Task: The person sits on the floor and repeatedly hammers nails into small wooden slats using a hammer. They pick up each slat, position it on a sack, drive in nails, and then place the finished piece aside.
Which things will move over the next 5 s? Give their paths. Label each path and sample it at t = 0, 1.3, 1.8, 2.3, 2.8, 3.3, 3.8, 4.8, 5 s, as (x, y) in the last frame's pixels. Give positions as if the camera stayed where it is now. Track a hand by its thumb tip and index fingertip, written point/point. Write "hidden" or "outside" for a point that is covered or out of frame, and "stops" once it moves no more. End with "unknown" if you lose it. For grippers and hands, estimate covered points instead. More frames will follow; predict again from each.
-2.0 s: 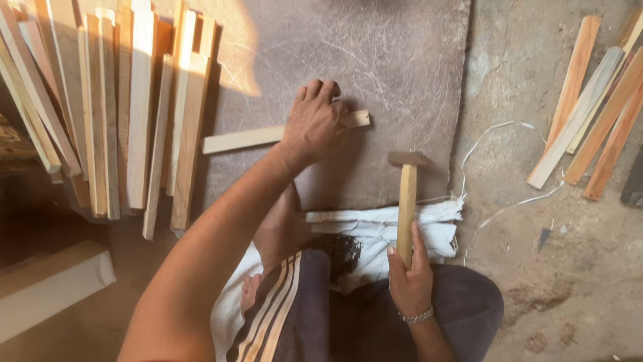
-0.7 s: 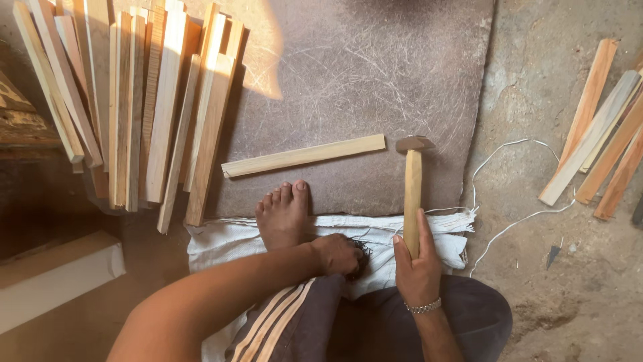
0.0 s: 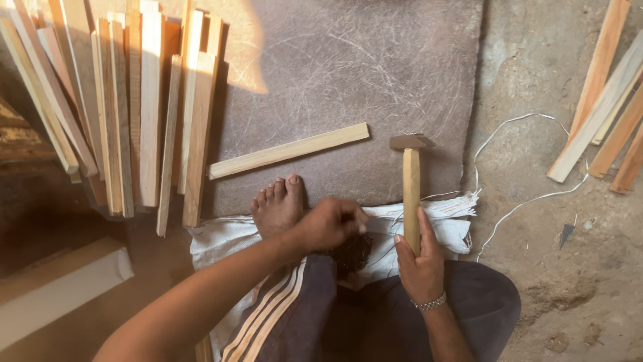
wooden-handled hammer: (411, 189) (408, 190) (405, 177) (406, 181) (402, 203) (395, 212) (403, 200) (412, 167) (401, 171)
pale wooden slat: (289, 151) (288, 152) (281, 152) (282, 150) (303, 151) (597, 86) stops
brown and yellow wooden slat: (199, 141) (199, 141) (199, 141) (199, 141) (199, 141) (199, 141) (200, 111) (305, 125) (293, 125)
left hand: (360, 231)/(362, 228) (362, 129)/(363, 124) (360, 132)/(358, 91) (344, 134)/(348, 89) (302, 161)/(302, 141) (464, 154)/(465, 117) (204, 136)/(188, 138) (344, 269)/(347, 264) (345, 268)/(343, 260)
right hand: (398, 239)/(421, 211) (395, 236)/(419, 207) (390, 229)/(416, 199) (393, 228)/(420, 209) (389, 249)/(410, 221) (384, 243)/(402, 211) (389, 244)/(409, 213) (395, 214)/(423, 183) (388, 219)/(414, 187)

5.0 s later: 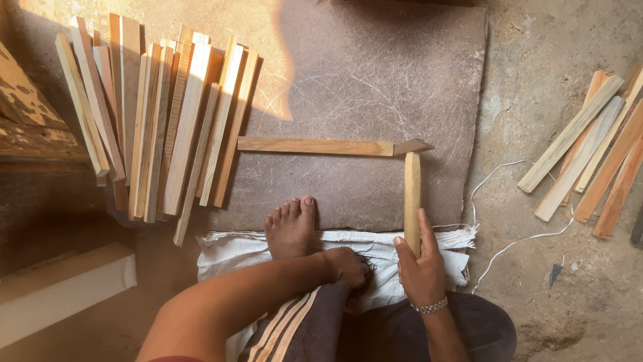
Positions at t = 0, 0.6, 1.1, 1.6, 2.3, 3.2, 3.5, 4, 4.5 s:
wooden-handled hammer: (412, 195) (420, 214) (422, 217) (424, 213) (418, 225) (411, 222) (421, 217) (417, 210) (421, 215)
left hand: (351, 287)/(349, 279) (374, 231)/(375, 229) (389, 143)/(392, 138) (390, 141)/(391, 138) (388, 124)/(392, 120) (346, 284)/(349, 283) (363, 262)/(366, 260) (385, 149)/(385, 147) (384, 141)/(388, 141)
right hand: (398, 239)/(423, 211) (403, 257)/(428, 231) (403, 258)/(429, 231) (404, 255)/(430, 229) (402, 271)/(426, 242) (398, 265)/(418, 236) (402, 258)/(429, 230) (400, 251)/(425, 222) (402, 260)/(429, 232)

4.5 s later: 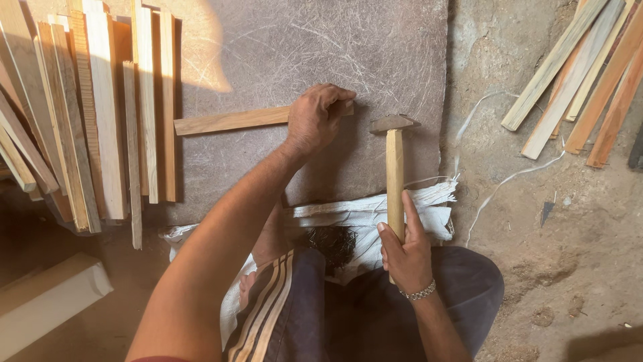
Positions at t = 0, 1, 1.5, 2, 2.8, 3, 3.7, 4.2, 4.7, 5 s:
wooden-handled hammer: (395, 176) (469, 150) (397, 173) (401, 180) (376, 160) (390, 167) (400, 179) stops
brown and yellow wooden slat: (264, 118) (262, 115) (264, 112) (305, 77) (263, 128) (263, 128) (263, 128) (263, 128) (262, 130) (258, 130)
left hand: (347, 99)/(351, 98) (336, 106)/(332, 57) (332, 112)/(336, 86) (250, 74)/(201, 44) (317, 221)/(317, 213) (332, 265)/(336, 260) (346, 251)/(348, 247) (333, 151)/(340, 138) (340, 118)/(344, 108) (340, 107)/(344, 105)
right hand: (380, 227)/(406, 192) (399, 214)/(443, 192) (382, 225)/(409, 194) (382, 228)/(406, 198) (370, 208)/(391, 173) (379, 214)/(403, 182) (386, 227)/(409, 193) (381, 225)/(404, 191) stops

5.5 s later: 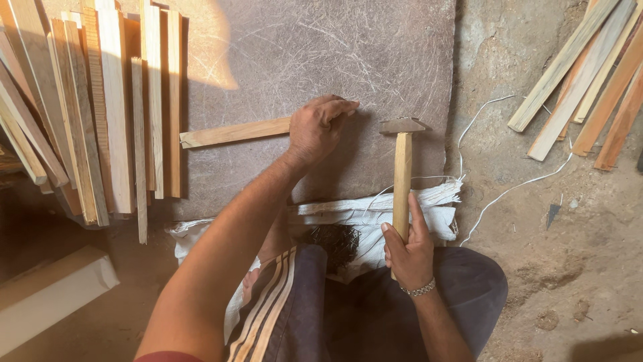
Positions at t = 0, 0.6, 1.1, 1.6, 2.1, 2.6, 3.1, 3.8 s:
wooden-handled hammer: (402, 179) (381, 159) (373, 161) (382, 164) (397, 191) (392, 192) (388, 192) (403, 186)
brown and yellow wooden slat: (266, 128) (264, 129) (263, 128) (266, 131) (288, 119) (525, 65) stops
orange wooden slat: (175, 104) (175, 104) (175, 104) (175, 104) (175, 104) (175, 104) (165, 105) (284, 120)
left hand: (348, 109)/(353, 107) (351, 115)/(348, 82) (341, 119)/(333, 66) (334, 118)/(336, 72) (296, 124)/(290, 112) (318, 109)/(305, 88) (171, 121)/(159, 123) (278, 127)/(278, 115)
right hand: (384, 226)/(411, 193) (375, 214)/(400, 179) (376, 211)/(396, 177) (378, 214)/(398, 183) (391, 238)/(403, 205) (386, 232)/(393, 197) (385, 232)/(391, 197) (390, 233)/(413, 199)

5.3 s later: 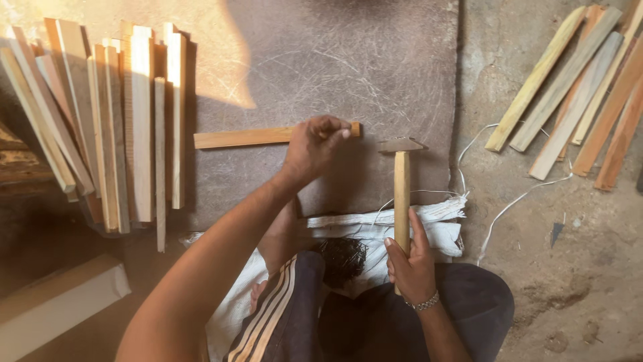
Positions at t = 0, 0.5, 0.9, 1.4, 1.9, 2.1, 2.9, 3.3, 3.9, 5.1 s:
wooden-handled hammer: (402, 196) (406, 196) (403, 193) (384, 170) (387, 168) (447, 166) (412, 201) (409, 197) (394, 176) (404, 196)
orange wooden slat: (276, 135) (277, 128) (273, 127) (273, 129) (272, 127) (275, 129) (337, 101) (296, 124) (284, 139) (274, 135)
left hand: (348, 137)/(349, 137) (360, 117)/(363, 115) (361, 118)/(363, 117) (357, 128)/(353, 83) (357, 128)/(349, 79) (352, 130)/(350, 79) (391, 92)/(389, 71) (228, 117)/(207, 103) (338, 278)/(346, 272) (341, 143)/(347, 137)
right hand: (387, 241)/(411, 209) (388, 240)/(414, 208) (387, 237)/(413, 205) (378, 224)/(401, 190) (382, 223)/(406, 189) (403, 233)/(436, 211) (390, 247)/(417, 218) (390, 244)/(418, 215) (385, 226)/(412, 194) (386, 240)/(412, 210)

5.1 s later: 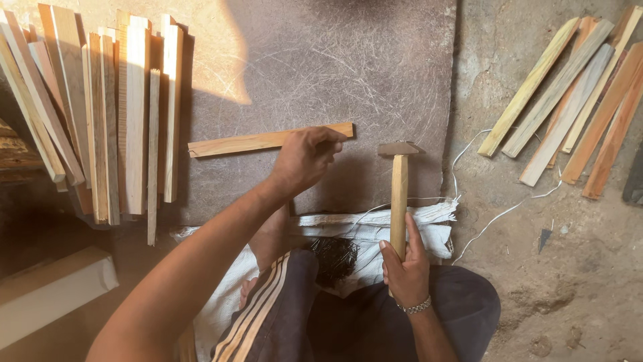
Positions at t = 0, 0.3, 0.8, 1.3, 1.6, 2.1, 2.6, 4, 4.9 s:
wooden-handled hammer: (400, 199) (400, 201) (402, 195) (394, 200) (382, 177) (393, 182) (386, 200) (386, 210) (387, 207)
orange wooden slat: (270, 140) (269, 143) (268, 138) (268, 144) (268, 143) (273, 141) (273, 143) (486, 110) (486, 110)
cream wooden slat: (172, 114) (172, 114) (172, 114) (172, 114) (172, 114) (172, 114) (172, 114) (191, 114) (208, 118)
left hand: (337, 147)/(343, 141) (348, 130)/(352, 123) (349, 122)/(351, 118) (350, 130)/(351, 126) (347, 133)/(346, 98) (336, 132)/(340, 92) (337, 131)/(336, 97) (192, 149)/(190, 133) (206, 135)/(210, 129)
right hand: (383, 244)/(408, 214) (384, 246)/(410, 216) (384, 244)/(412, 213) (381, 242)/(408, 212) (370, 230)/(395, 199) (376, 229)/(402, 208) (370, 242)/(395, 216) (369, 250)/(391, 221) (371, 249)/(393, 220)

